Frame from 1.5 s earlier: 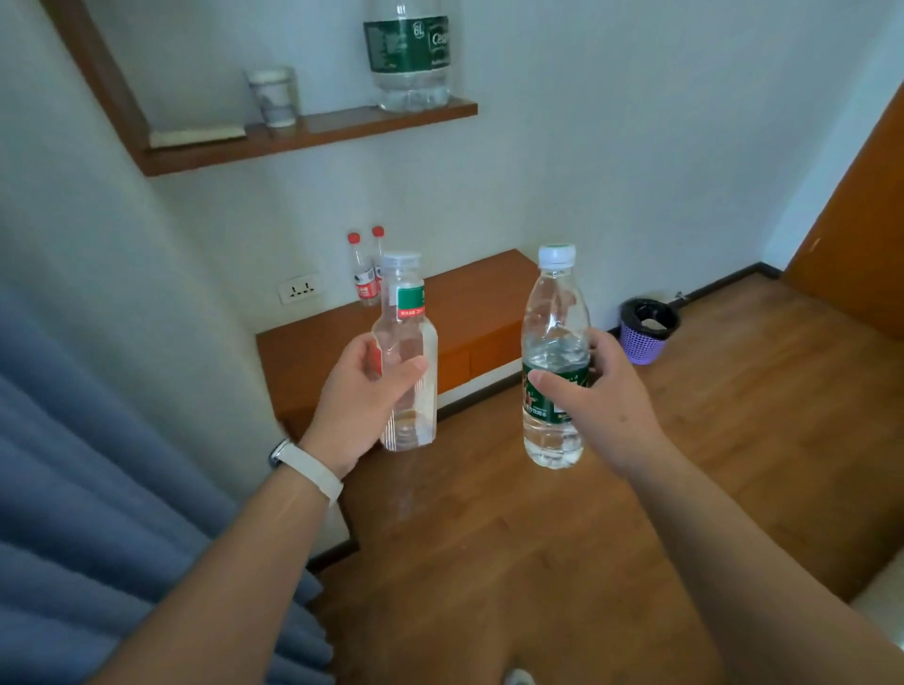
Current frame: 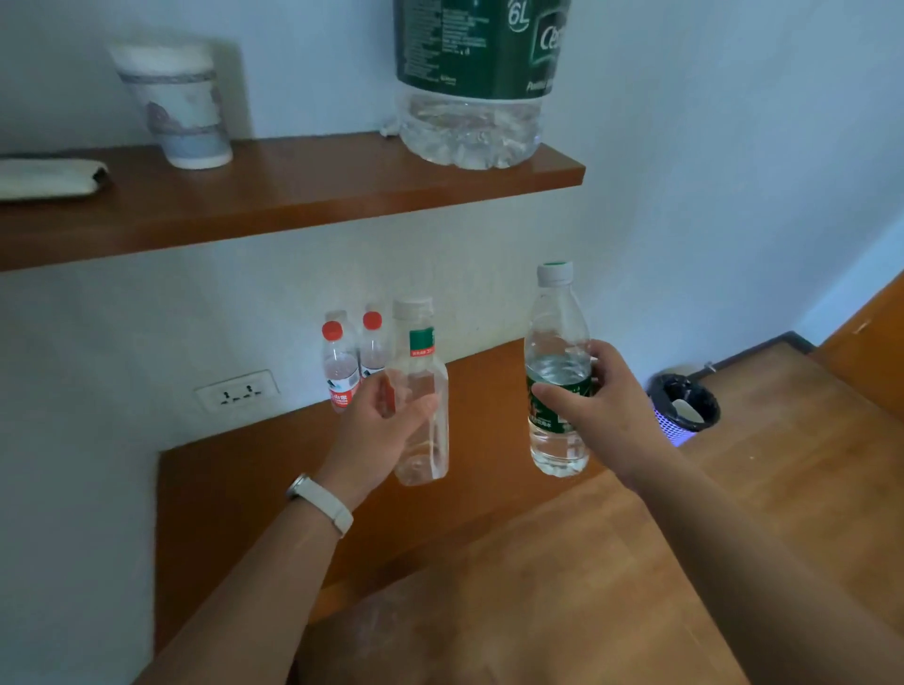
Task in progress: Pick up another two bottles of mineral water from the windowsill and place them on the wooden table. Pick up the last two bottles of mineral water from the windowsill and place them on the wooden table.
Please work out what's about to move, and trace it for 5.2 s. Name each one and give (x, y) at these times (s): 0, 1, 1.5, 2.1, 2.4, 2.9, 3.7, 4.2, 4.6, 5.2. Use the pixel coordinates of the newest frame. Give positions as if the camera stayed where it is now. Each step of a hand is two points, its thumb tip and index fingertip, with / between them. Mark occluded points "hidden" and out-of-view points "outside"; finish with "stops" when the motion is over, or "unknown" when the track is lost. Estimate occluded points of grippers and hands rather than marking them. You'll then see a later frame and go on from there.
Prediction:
clear white-capped bottle with green and red neck label: (418, 395) (435, 332) (436, 332) (424, 335) (418, 340) stops
water bottle with dark green label and white cap: (558, 374) (496, 311) (481, 317) (459, 335) (449, 337) (445, 339) (440, 336) (450, 324) stops
left hand: (432, 388)/(420, 370) (443, 332)/(416, 327) (448, 337)/(417, 330) (436, 349)/(412, 339) (436, 349)/(405, 347) (434, 349)/(411, 356) (433, 347)/(401, 358) (434, 360)/(405, 351) (423, 364)/(391, 350) (334, 501)/(281, 488)
right hand: (535, 386)/(562, 350) (487, 321)/(497, 299) (473, 328)/(480, 308) (455, 348)/(460, 327) (444, 353)/(448, 328) (441, 354)/(444, 330) (443, 352)/(444, 327) (465, 336)/(453, 325) (453, 337)/(432, 328) (368, 456)/(321, 441)

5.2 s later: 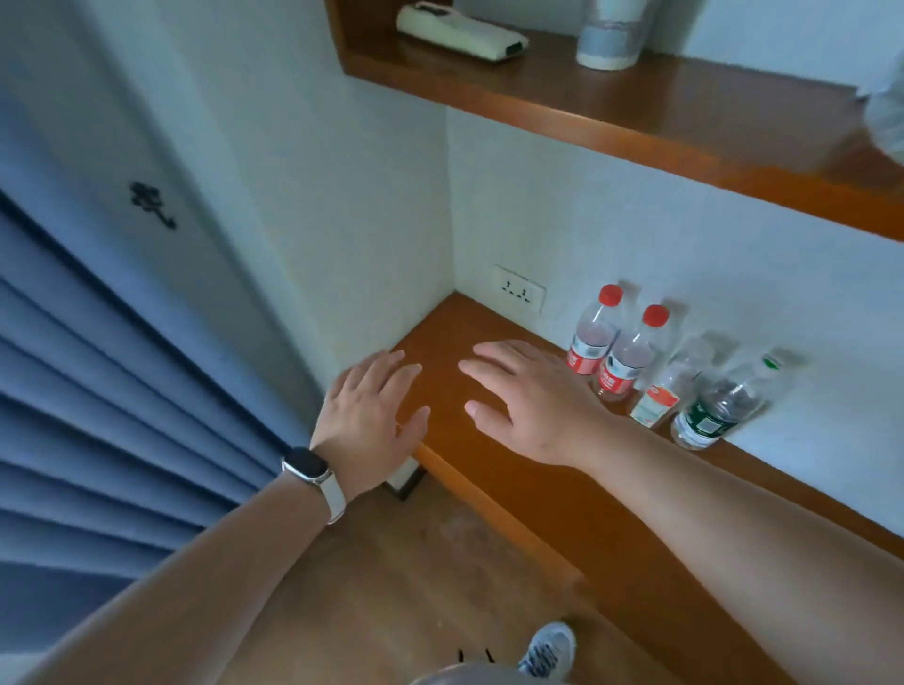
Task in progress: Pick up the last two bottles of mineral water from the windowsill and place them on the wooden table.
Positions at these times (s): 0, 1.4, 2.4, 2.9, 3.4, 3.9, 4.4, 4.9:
left hand: (428, 402)/(417, 360) outside outside unknown
right hand: (467, 398)/(462, 356) outside outside unknown

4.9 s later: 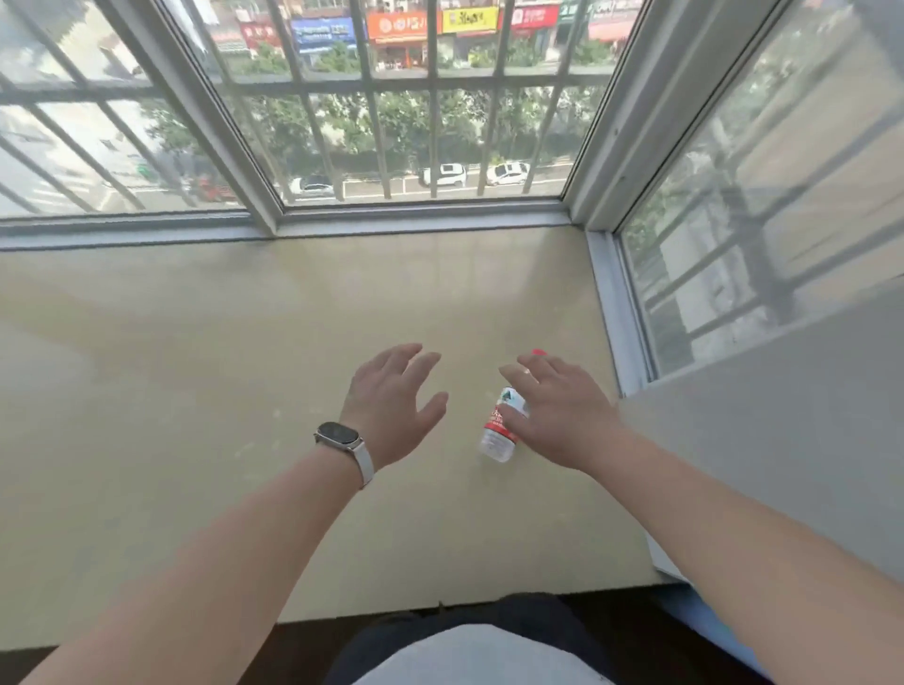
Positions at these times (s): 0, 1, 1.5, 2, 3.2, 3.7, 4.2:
water bottle with red cap and red-white label: (510, 408) (514, 419) (509, 414) (484, 395) outside outside outside
left hand: (442, 391)/(431, 358) (511, 407)/(501, 401) (527, 419)/(516, 408) (501, 403)/(493, 389) outside outside outside
right hand: (503, 403)/(504, 366) (514, 418)/(523, 413) (513, 427)/(521, 403) (491, 405)/(497, 392) outside outside outside

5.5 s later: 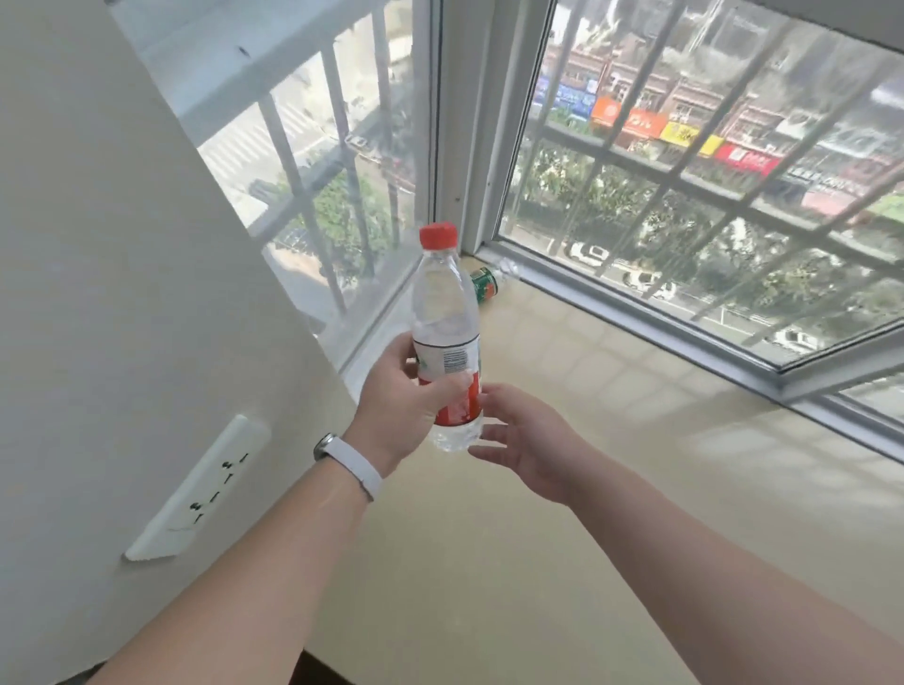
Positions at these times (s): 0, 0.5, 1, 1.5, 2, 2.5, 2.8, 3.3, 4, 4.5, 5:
water bottle with red cap and red-white label: (446, 340) (425, 312) (423, 319) (424, 331) (432, 323) (482, 330) (554, 375) (783, 499) outside hidden hidden
water bottle with green label and white cap: (483, 285) (483, 285) (477, 287) (485, 308) (504, 332) (577, 367) (658, 415) (879, 589) outside hidden hidden
left hand: (469, 379)/(447, 345) (445, 330)/(429, 316) (441, 336)/(429, 325) (441, 345)/(429, 336) (450, 345)/(440, 331) (493, 372)/(482, 342) (564, 431)/(551, 382) (776, 602)/(759, 501) outside unknown
right hand: (475, 408)/(455, 399) (466, 330)/(472, 313) (476, 311)/(457, 281) (480, 313)/(465, 291) (495, 343)/(508, 306) (566, 380)/(593, 341) (661, 458)/(686, 391) (895, 667)/outside outside unknown

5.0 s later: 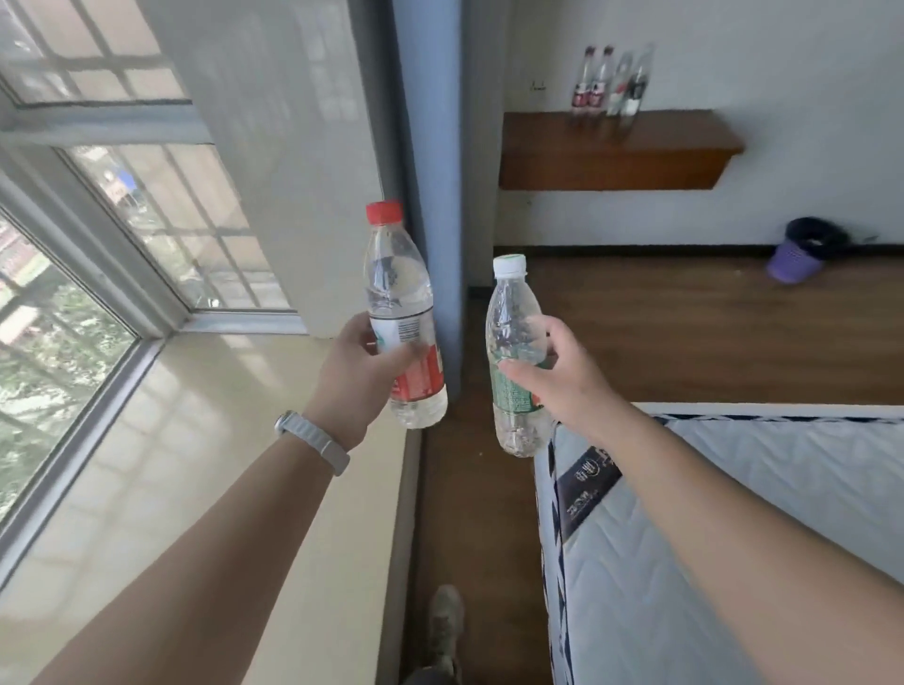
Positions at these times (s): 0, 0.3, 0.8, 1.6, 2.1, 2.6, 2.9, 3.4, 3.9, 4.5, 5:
water bottle with red cap and red-white label: (404, 319) (450, 248) (495, 193) (621, 127) (673, 120) (648, 75) (639, 59) (672, 59) (761, 39) (742, 38) (714, 28)
water bottle with green label and white cap: (518, 357) (530, 292) (598, 228) (697, 161) (739, 155) (700, 100) (691, 90) (718, 86) (814, 59) (788, 57) (756, 37)
left hand: (422, 345)/(408, 327) (463, 273)/(451, 255) (503, 212)/(501, 196) (633, 137)/(623, 128) (681, 129)/(677, 119) (649, 85)/(652, 75) (642, 65)/(643, 62) (675, 66)/(672, 62) (764, 46)/(758, 41) (746, 45)/(740, 38) (720, 34)/(713, 29)
right hand: (501, 361)/(516, 322) (516, 294)/(536, 264) (584, 225)/(610, 206) (688, 154)/(708, 145) (729, 150)/(748, 141) (691, 94)/(714, 91) (683, 84)/(705, 80) (711, 79)/(730, 78) (809, 53)/(824, 49) (783, 51)/(797, 48) (751, 31)/(762, 29)

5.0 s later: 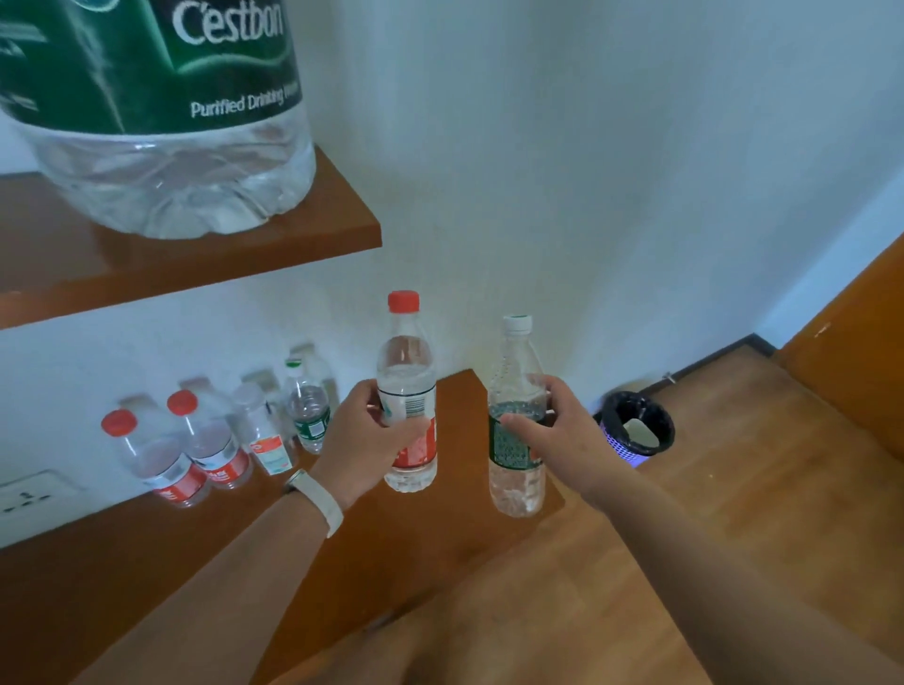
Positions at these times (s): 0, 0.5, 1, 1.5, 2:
water bottle with red cap and red-white label: (407, 394) (381, 380) (377, 373) (365, 376) (359, 382)
water bottle with green label and white cap: (517, 418) (462, 365) (439, 341) (418, 355) (406, 366)
left hand: (428, 418)/(404, 390) (408, 396)/(380, 377) (400, 382)/(371, 378) (389, 384)/(364, 381) (387, 386)/(358, 383)
right hand: (502, 415)/(521, 380) (453, 370)/(463, 336) (439, 352)/(435, 326) (415, 371)/(414, 346) (408, 383)/(405, 353)

